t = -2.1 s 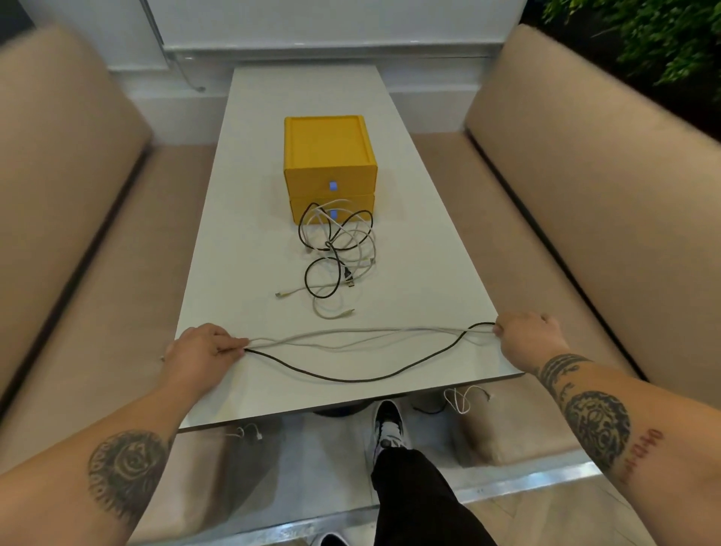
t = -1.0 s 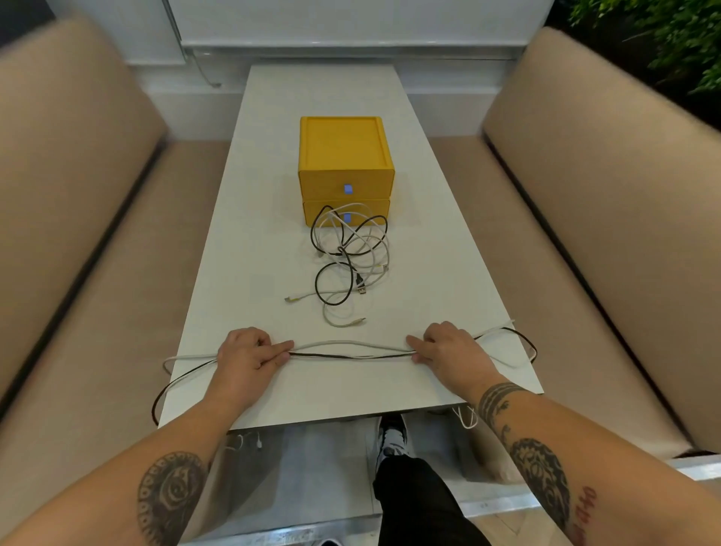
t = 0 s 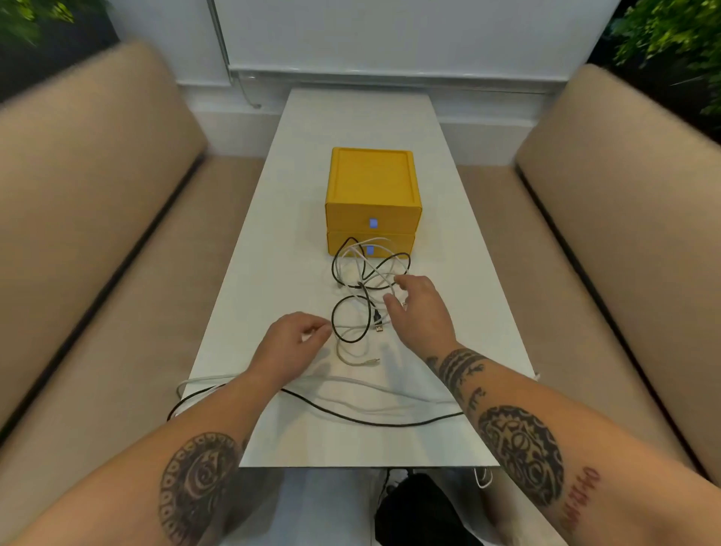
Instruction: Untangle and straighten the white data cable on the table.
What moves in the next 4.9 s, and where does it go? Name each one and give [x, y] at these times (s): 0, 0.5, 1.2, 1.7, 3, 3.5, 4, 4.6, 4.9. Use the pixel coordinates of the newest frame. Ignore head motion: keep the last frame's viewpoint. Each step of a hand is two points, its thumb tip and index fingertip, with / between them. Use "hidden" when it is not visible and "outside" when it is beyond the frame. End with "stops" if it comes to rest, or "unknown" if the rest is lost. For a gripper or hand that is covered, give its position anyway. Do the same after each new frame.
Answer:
white data cable: [367, 277] [369, 218] [362, 122] [317, 159] [359, 113] [336, 254] [314, 248] [310, 281] [330, 326]
left hand: [328, 328]/[333, 327] [370, 301]/[364, 288] [366, 161]/[360, 143] [290, 98]/[313, 103] [258, 181]/[273, 219] unknown
right hand: [387, 295]/[395, 279] [380, 224]/[376, 241] [381, 79]/[367, 88] [384, 215]/[394, 175] [447, 70]/[438, 95] [520, 174]/[514, 183] [336, 232]/[341, 237] [474, 210]/[476, 212] [517, 281]/[516, 288]

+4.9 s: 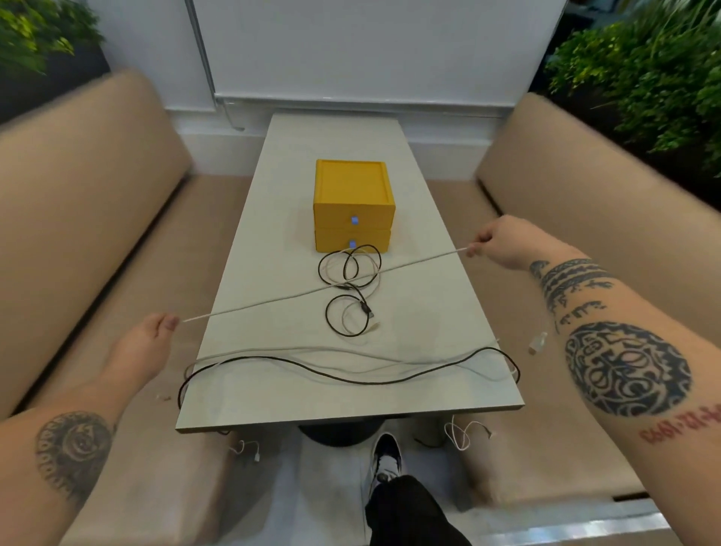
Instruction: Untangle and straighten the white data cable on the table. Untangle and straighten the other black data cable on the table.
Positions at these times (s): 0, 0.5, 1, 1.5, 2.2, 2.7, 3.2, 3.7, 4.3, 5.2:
white data cable: [327, 287] [347, 342] [343, 352] [349, 352] [347, 360] [367, 357] stops
black data cable: [349, 287] [349, 287] [349, 287] [349, 287] [349, 287] [349, 287] [349, 245] [375, 183] [389, 202] [425, 187]
thin beige data cable: [354, 293] [354, 293] [354, 293] [354, 293] [354, 293] [354, 293] [340, 278] [375, 249] [383, 267] [292, 270]
left hand: [171, 317]/[171, 335] [196, 348]/[198, 362] [187, 359]/[183, 375] [289, 358]/[293, 345] [307, 362]/[310, 356] [320, 361]/[317, 352] [325, 282]/[327, 277] [345, 240]/[351, 247] [365, 265]/[347, 246] [248, 274]/[248, 270]
right hand: [469, 249]/[469, 255] [499, 323]/[482, 329] [477, 353]/[469, 353] [397, 367]/[391, 343] [398, 384]/[389, 369] [367, 313]/[373, 306] [374, 222]/[364, 231] [418, 139]/[402, 142] [428, 155]/[412, 157] [491, 143]/[477, 139]

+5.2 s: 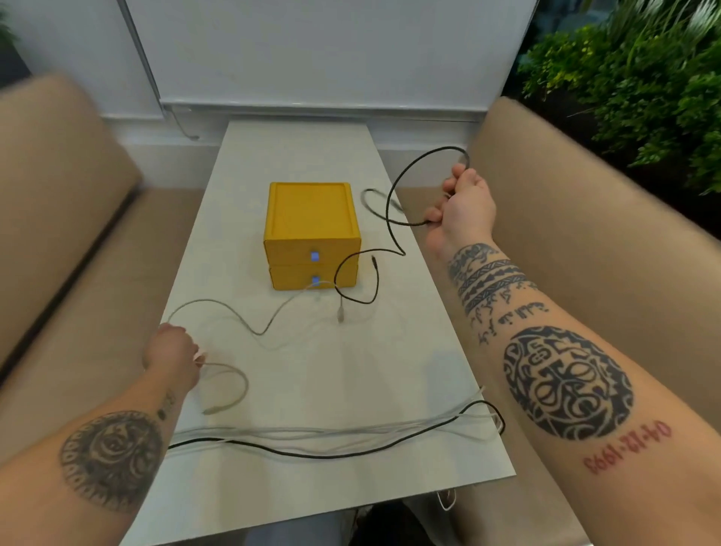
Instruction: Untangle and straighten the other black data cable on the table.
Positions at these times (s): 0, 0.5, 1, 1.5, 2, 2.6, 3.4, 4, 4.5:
black data cable: [391, 229] [383, 226] [391, 252] [379, 283] [386, 280] [367, 263] [319, 290] [338, 252] [333, 219]
thin beige data cable: [242, 319] [283, 328] [283, 328] [335, 268] [263, 280] [259, 341] stops
left hand: [184, 332]/[187, 324] [233, 305]/[224, 294] [340, 296]/[328, 279] [327, 231]/[341, 239] [240, 255]/[259, 249] [301, 239]/[317, 249] [266, 158]/[299, 147] [212, 178]/[210, 144] [198, 211]/[215, 224]
right hand: [467, 177]/[450, 173] [449, 178]/[431, 175] [444, 203]/[430, 201] [408, 262]/[395, 266] [420, 263]/[407, 262] [420, 189]/[399, 195] [377, 218]/[378, 215] [319, 188]/[314, 205] [349, 215]/[352, 228]

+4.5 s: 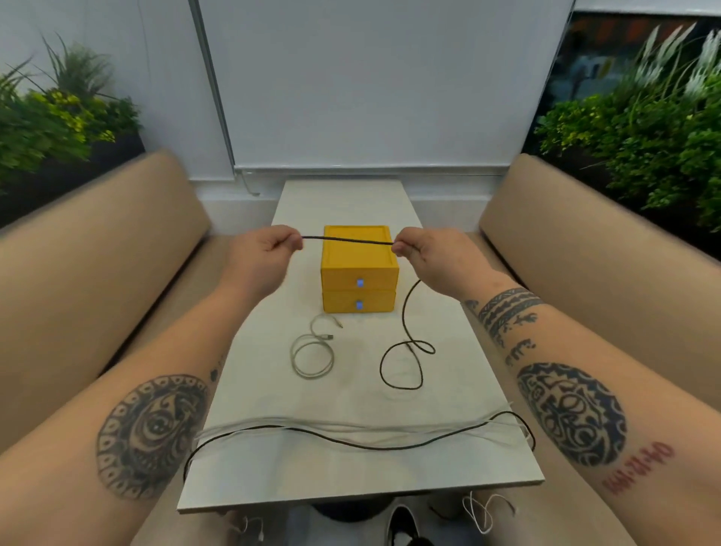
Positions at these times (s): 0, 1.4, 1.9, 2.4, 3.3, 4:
black data cable: [383, 243] [352, 356] [349, 371] [358, 379] [384, 410] [387, 411]
right hand: [396, 238]/[397, 249] [421, 333]/[436, 344] [455, 357]/[470, 370] [448, 371]/[455, 387] [515, 406]/[512, 409] [532, 421]/[525, 405]

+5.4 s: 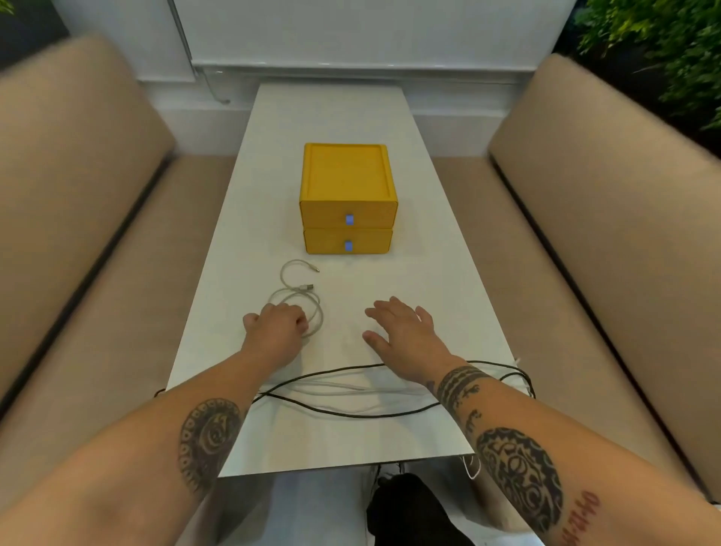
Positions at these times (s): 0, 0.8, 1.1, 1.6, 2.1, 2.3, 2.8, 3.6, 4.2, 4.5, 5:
bunch of black and white cables: [351, 400] [351, 400] [351, 400] [351, 400] [351, 400] [351, 400] [351, 400] [351, 400] [332, 394] [306, 390] [286, 321]
black data cable: [355, 367] [355, 367] [355, 367] [355, 367] [355, 367] [355, 367] [355, 367] [355, 367] [335, 355] [316, 355] [414, 340]
thin beige data cable: [297, 302] [304, 128] [309, 122] [318, 284] [325, 347] [327, 360] [326, 368] [315, 370] [309, 373] [308, 364] hidden
left hand: [290, 320]/[301, 330] [273, 129]/[281, 136] [221, 124]/[235, 143] [160, 297]/[165, 315] [149, 358]/[158, 371] [153, 376]/[161, 391] [123, 394]/[133, 403] [168, 393]/[157, 369] [198, 405]/[196, 403] [192, 388]/[192, 393] [262, 324]/[260, 320]
right hand: [369, 330]/[368, 308] [332, 98]/[369, 89] [319, 142]/[315, 169] [412, 271]/[423, 301] [464, 336]/[467, 362] [475, 351]/[475, 372] [497, 355]/[488, 368] [487, 365]/[471, 364] [427, 379]/[429, 322] [402, 393]/[385, 348] [255, 373]/[274, 283]

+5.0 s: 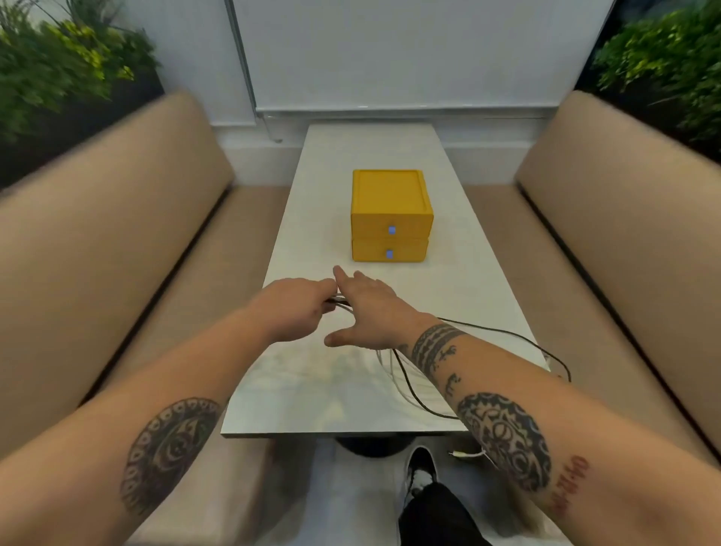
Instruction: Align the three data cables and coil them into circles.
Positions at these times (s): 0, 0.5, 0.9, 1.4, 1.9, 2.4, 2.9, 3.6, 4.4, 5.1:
bunch of black and white cables: [344, 304] [364, 227] [379, 200] [382, 175] [407, 140] [380, 114] [393, 101] [389, 85] [380, 132] [379, 126]
black data cable: [451, 321] [381, 221] [386, 196] [381, 174] [406, 144] [381, 118] [394, 106] [384, 87] [384, 141] [384, 135]
left hand: [328, 301]/[326, 298] [311, 246]/[298, 264] [315, 229]/[291, 252] [328, 177]/[305, 200] [374, 116]/[352, 139] [372, 84]/[355, 124] [384, 79]/[373, 98] [341, 80]/[352, 133] [351, 60]/[364, 60] [367, 59]/[379, 53]
right hand: [324, 335]/[337, 270] [410, 206]/[428, 237] [448, 176]/[454, 208] [445, 168]/[446, 199] [429, 154]/[415, 189] [395, 103]/[402, 129] [403, 74]/[395, 108] [398, 70]/[396, 96] [366, 78]/[376, 86] [368, 65]/[374, 72]

